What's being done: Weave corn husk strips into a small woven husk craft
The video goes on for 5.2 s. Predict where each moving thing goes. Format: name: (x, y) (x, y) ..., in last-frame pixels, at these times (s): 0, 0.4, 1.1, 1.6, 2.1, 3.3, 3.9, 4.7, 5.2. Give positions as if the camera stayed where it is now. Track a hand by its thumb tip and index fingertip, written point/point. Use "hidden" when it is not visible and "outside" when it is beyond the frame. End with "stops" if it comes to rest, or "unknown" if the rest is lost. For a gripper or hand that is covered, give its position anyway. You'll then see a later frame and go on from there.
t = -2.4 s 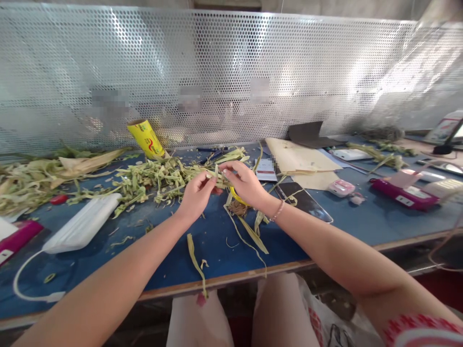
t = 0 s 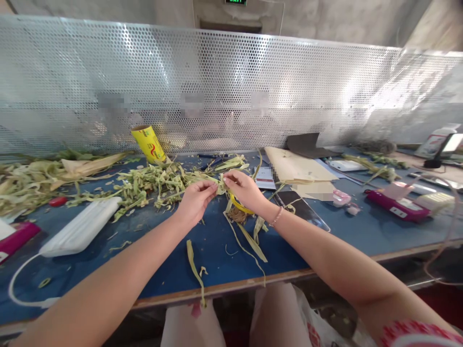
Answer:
left hand: (221, 185)/(217, 186) (225, 188)/(221, 191) (226, 186)/(223, 192) (217, 183)/(216, 190) (214, 184)/(212, 190) (210, 174)/(206, 183) (215, 179)/(216, 190) (210, 179)/(210, 188) (214, 182)/(214, 188)
right hand: (225, 180)/(223, 180) (226, 179)/(224, 186) (225, 180)/(224, 185) (223, 183)/(222, 187) (220, 188)/(219, 193) (228, 174)/(226, 179) (226, 179)/(223, 183) (217, 187)/(214, 192) (226, 174)/(224, 179)

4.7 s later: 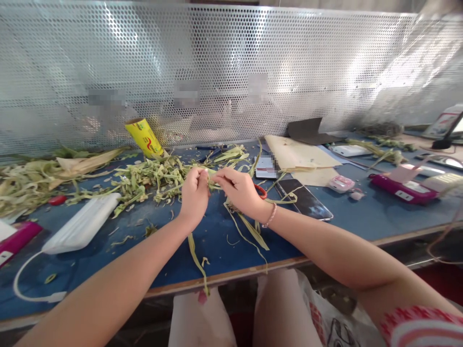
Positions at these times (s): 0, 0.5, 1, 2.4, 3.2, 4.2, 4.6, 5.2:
small woven corn husk piece: (212, 177) (218, 177) (216, 178) (217, 179) (220, 180) stops
right hand: (214, 178)/(212, 184) (223, 164)/(222, 170) (223, 170)/(220, 175) (219, 168)/(226, 179) (219, 166)/(229, 174) (220, 167)/(224, 173) (222, 174)/(218, 172) (223, 177)/(220, 179)

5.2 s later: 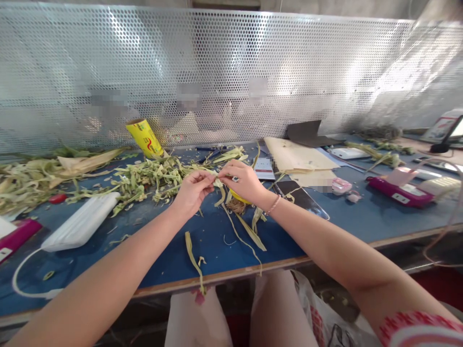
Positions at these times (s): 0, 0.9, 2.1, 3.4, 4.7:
right hand: (221, 178)/(218, 180) (220, 176)/(220, 179) (215, 181)/(219, 169) (220, 174)/(216, 168) (218, 176)/(220, 174)

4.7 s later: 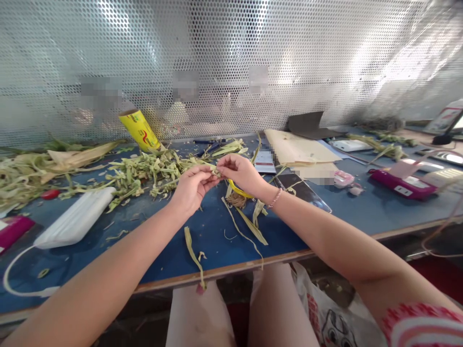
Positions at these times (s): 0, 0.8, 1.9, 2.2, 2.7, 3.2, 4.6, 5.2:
left hand: (212, 174)/(211, 170) (216, 174)/(211, 170) (209, 173)/(205, 170) (209, 173)/(206, 170) (210, 173)/(207, 170) (212, 175)/(213, 171) (221, 171)/(214, 174) (225, 174)/(220, 174)
right hand: (217, 169)/(219, 167) (218, 169)/(216, 167) (220, 169)/(210, 166) (221, 168)/(215, 167) (222, 164)/(220, 166) (225, 160)/(224, 163) (222, 159)/(222, 164) (221, 160)/(222, 168)

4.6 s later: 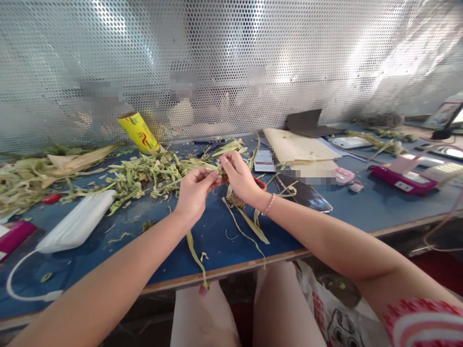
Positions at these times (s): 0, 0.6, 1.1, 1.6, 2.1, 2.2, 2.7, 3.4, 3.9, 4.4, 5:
left hand: (221, 172)/(214, 174) (226, 174)/(221, 175) (231, 181)/(224, 179) (212, 168)/(213, 181) (211, 166)/(211, 175) (212, 166)/(210, 176) (212, 162)/(208, 174) (209, 166)/(208, 174) (215, 166)/(210, 176) (211, 160)/(204, 173) (218, 168)/(211, 179)
right hand: (222, 160)/(222, 164) (221, 161)/(222, 168) (222, 159)/(224, 166) (214, 169)/(217, 174) (215, 166)/(219, 173) (215, 164)/(220, 171) (212, 162)/(219, 169) (214, 166)/(221, 172) (214, 166)/(223, 172) (210, 167)/(223, 173) (217, 159)/(226, 166)

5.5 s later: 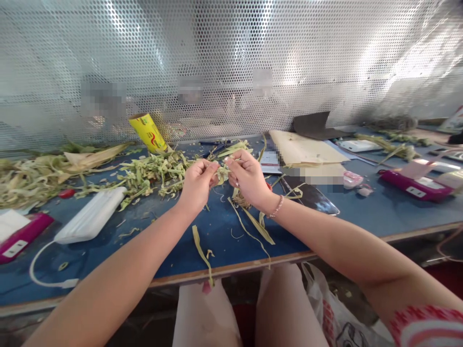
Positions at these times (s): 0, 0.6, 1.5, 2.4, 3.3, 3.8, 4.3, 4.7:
left hand: (220, 161)/(213, 173) (226, 170)/(219, 180) (213, 159)/(211, 169) (215, 169)/(220, 176) (221, 169)/(223, 174) (218, 164)/(216, 177) stops
right hand: (225, 159)/(232, 165) (224, 158)/(232, 164) (222, 159)/(231, 164) (218, 168)/(222, 174) (223, 160)/(231, 172) (222, 169)/(227, 178) (222, 167)/(229, 175) (223, 165)/(230, 175)

